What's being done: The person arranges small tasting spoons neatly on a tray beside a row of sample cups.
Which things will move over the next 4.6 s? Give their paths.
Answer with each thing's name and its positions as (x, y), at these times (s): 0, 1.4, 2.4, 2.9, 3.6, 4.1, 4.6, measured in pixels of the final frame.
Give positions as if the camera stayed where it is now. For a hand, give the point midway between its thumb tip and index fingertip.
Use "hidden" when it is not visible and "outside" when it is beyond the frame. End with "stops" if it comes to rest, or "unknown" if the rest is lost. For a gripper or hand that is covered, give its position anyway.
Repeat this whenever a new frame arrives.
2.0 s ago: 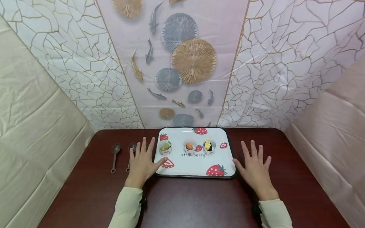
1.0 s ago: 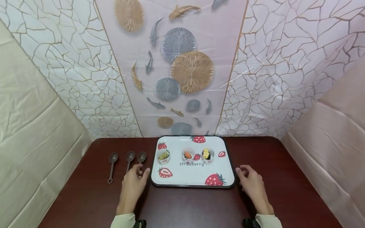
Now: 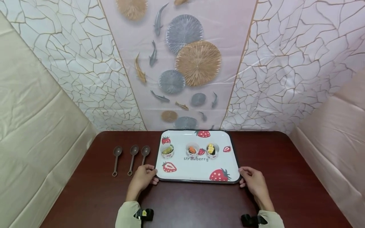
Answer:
left hand: (160, 168) (158, 170) (144, 168) (145, 172) (145, 172) (148, 172) (153, 169)

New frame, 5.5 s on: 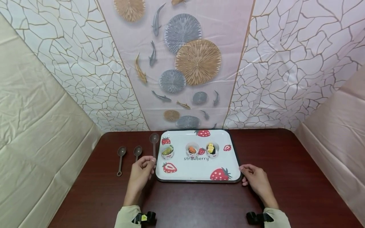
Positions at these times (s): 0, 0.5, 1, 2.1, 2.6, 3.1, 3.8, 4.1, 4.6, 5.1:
brown plastic spoon: (154, 147) (158, 146) (162, 145) (170, 141) (174, 145) (178, 149) stops
left hand: (159, 158) (163, 156) (166, 155) (174, 153) (177, 155) (181, 159) stops

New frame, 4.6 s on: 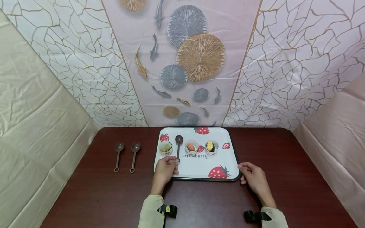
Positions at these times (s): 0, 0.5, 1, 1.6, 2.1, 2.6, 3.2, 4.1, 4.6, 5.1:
brown plastic spoon: (134, 156) (134, 156) (134, 156) (134, 156) (134, 156) (134, 156) (134, 156) (138, 157) (139, 157) (145, 150)
left hand: (180, 159) (181, 159) (181, 159) (171, 157) (158, 157) (144, 159) (137, 161) (142, 166) (145, 162) (150, 157)

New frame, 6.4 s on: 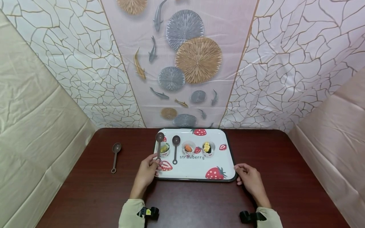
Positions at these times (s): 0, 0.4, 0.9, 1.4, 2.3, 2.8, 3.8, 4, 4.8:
brown plastic spoon: (159, 147) (161, 147) (165, 147) (167, 147) (176, 146) (180, 145) (188, 145) (189, 145) (193, 144)
left hand: (163, 156) (164, 156) (168, 156) (172, 156) (179, 157) (183, 157) (191, 159) (192, 159) (198, 159)

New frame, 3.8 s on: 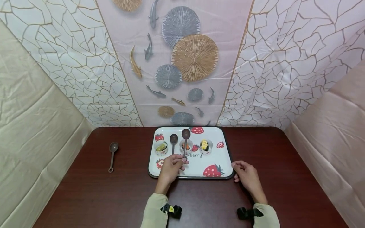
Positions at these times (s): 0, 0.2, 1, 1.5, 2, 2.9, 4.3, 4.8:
brown plastic spoon: (185, 144) (186, 143) (191, 143) (194, 144) (195, 146) stops
left hand: (189, 157) (190, 157) (196, 157) (198, 158) stops

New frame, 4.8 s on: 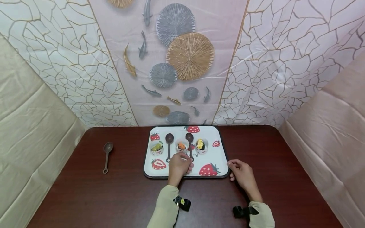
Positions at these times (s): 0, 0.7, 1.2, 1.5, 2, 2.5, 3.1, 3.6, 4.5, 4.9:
brown plastic spoon: (107, 158) (107, 158) (107, 158) (107, 158) (107, 158) (107, 158) (107, 158) (108, 158) (115, 158) (120, 157)
left hand: (194, 158) (194, 159) (183, 155) (172, 153) (140, 155) (122, 159) (113, 163) (113, 166) (120, 167) (125, 166)

